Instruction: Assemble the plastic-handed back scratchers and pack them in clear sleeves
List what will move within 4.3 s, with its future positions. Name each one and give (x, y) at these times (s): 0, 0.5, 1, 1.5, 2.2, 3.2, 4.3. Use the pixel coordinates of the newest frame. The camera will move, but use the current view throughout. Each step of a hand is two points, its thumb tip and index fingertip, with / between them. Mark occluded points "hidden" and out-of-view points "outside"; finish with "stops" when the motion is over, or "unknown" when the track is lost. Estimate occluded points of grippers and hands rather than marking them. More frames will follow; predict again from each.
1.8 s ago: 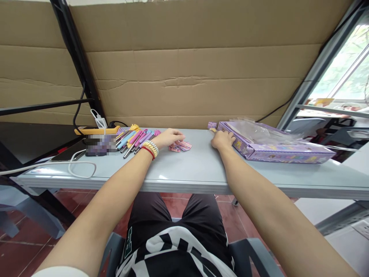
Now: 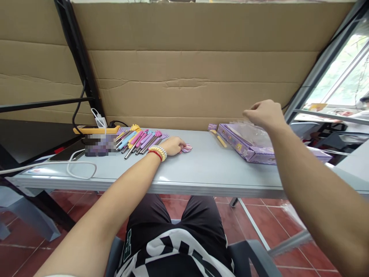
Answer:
purple-claw telescopic back scratcher: hidden hidden hidden hidden (105, 145) (110, 139) hidden
left hand: (182, 147)/(187, 149) (179, 143)/(183, 144) (177, 143)/(182, 144) (166, 137)/(165, 136) (141, 129)/(138, 127) (114, 139)/(112, 135) unknown
right hand: (245, 114)/(246, 117) (259, 133)/(261, 135) (264, 129)/(266, 132) (195, 133)/(193, 133) (194, 139)/(191, 140) (191, 140)/(188, 141) (189, 140)/(186, 142)

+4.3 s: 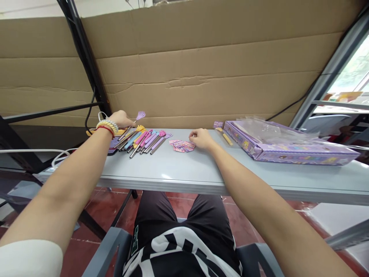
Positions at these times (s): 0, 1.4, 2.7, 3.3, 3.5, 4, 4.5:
purple-claw telescopic back scratcher: hidden (195, 131) (208, 122) (205, 124) (203, 125) (205, 124) (212, 129)
purple handle grip: hidden hidden (180, 130) (180, 131) (179, 133) (178, 134) (191, 135)
right hand: (192, 138)/(189, 140) (193, 124)/(194, 131) (213, 121)/(213, 121) (210, 116)/(212, 121) (209, 116)/(211, 121) (220, 109)/(216, 116) (244, 111)/(239, 123)

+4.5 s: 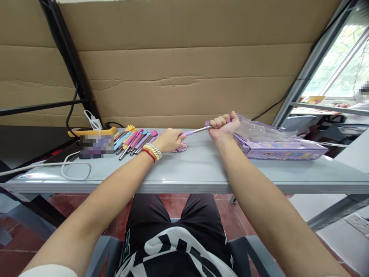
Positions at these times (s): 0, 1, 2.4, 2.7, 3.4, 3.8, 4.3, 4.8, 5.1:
purple-claw telescopic back scratcher: (204, 129) (212, 122) (204, 138) (201, 138) (198, 138) (199, 140) (199, 142) (203, 142) (204, 130)
purple handle grip: (183, 135) (196, 138) (199, 155) (197, 155) (195, 155) (195, 157) (196, 156) (198, 155) (193, 142)
left hand: (184, 135)/(181, 142) (198, 141)/(192, 150) (206, 155)/(202, 163) (204, 157)/(201, 164) (203, 155)/(197, 164) (202, 154)/(197, 165) (202, 157)/(198, 165) (204, 154)/(200, 167) (204, 140)/(194, 153)
right hand: (234, 111)/(229, 123) (225, 84)/(221, 101) (190, 123)/(209, 122) (184, 124)/(204, 123) (181, 101)/(205, 110) (184, 105)/(204, 112) (185, 117)/(204, 116) (193, 119)/(212, 118) (216, 92)/(212, 109)

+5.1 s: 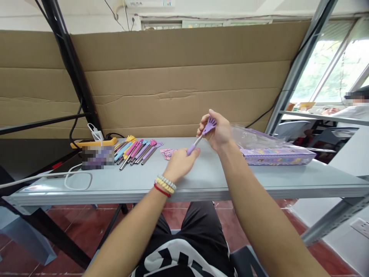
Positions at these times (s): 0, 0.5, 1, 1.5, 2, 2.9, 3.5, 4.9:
purple-claw telescopic back scratcher: (198, 139) (172, 136) (174, 143) (177, 139) (178, 143) (176, 145) (166, 133) (165, 131)
purple handle grip: (190, 151) (162, 139) (163, 145) (163, 143) (166, 147) (167, 147) (160, 138) (159, 136)
left hand: (199, 149)/(191, 161) (164, 138)/(164, 139) (167, 146)/(166, 145) (170, 142)/(163, 149) (172, 146)/(166, 153) (172, 147)/(163, 154) (163, 138)/(159, 145) (161, 136)/(159, 142)
right hand: (206, 107)/(205, 121) (183, 133)/(187, 137) (189, 145)/(191, 142) (188, 138)/(189, 140) (193, 143)/(190, 144) (192, 147)/(191, 148) (194, 137)/(191, 136) unknown

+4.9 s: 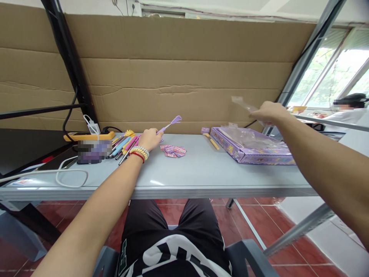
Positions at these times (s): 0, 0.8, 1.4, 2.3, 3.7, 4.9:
purple-claw telescopic back scratcher: (166, 127) (171, 126) (192, 131) (187, 143) (181, 129) (194, 118)
purple handle grip: (160, 132) (165, 131) (195, 142) (200, 153) (171, 134) (121, 123)
clear plastic sleeve: hidden (174, 145) (173, 144) (172, 145) (165, 144) (165, 144)
left hand: (162, 132)/(160, 138) (166, 132)/(164, 138) (170, 142)/(172, 141) (172, 148)/(174, 151) (174, 135)/(174, 138) (129, 123)/(132, 124)

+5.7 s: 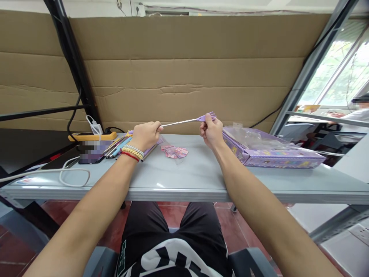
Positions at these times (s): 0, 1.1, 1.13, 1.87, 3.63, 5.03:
purple-claw telescopic back scratcher: (180, 122) (191, 120) (193, 120) (203, 118) (198, 121) (188, 123)
purple handle grip: (153, 128) (140, 128) (137, 128) (125, 128) (120, 122) (154, 131)
left hand: (160, 128)/(158, 130) (156, 127)/(154, 131) (153, 127)/(152, 130) (137, 127)/(140, 127) (131, 119)/(132, 121) (164, 129)/(162, 132)
right hand: (204, 110)/(204, 121) (240, 103)/(234, 113) (247, 104)/(240, 113) (271, 107)/(263, 110) (275, 114)/(266, 119) (219, 106)/(212, 118)

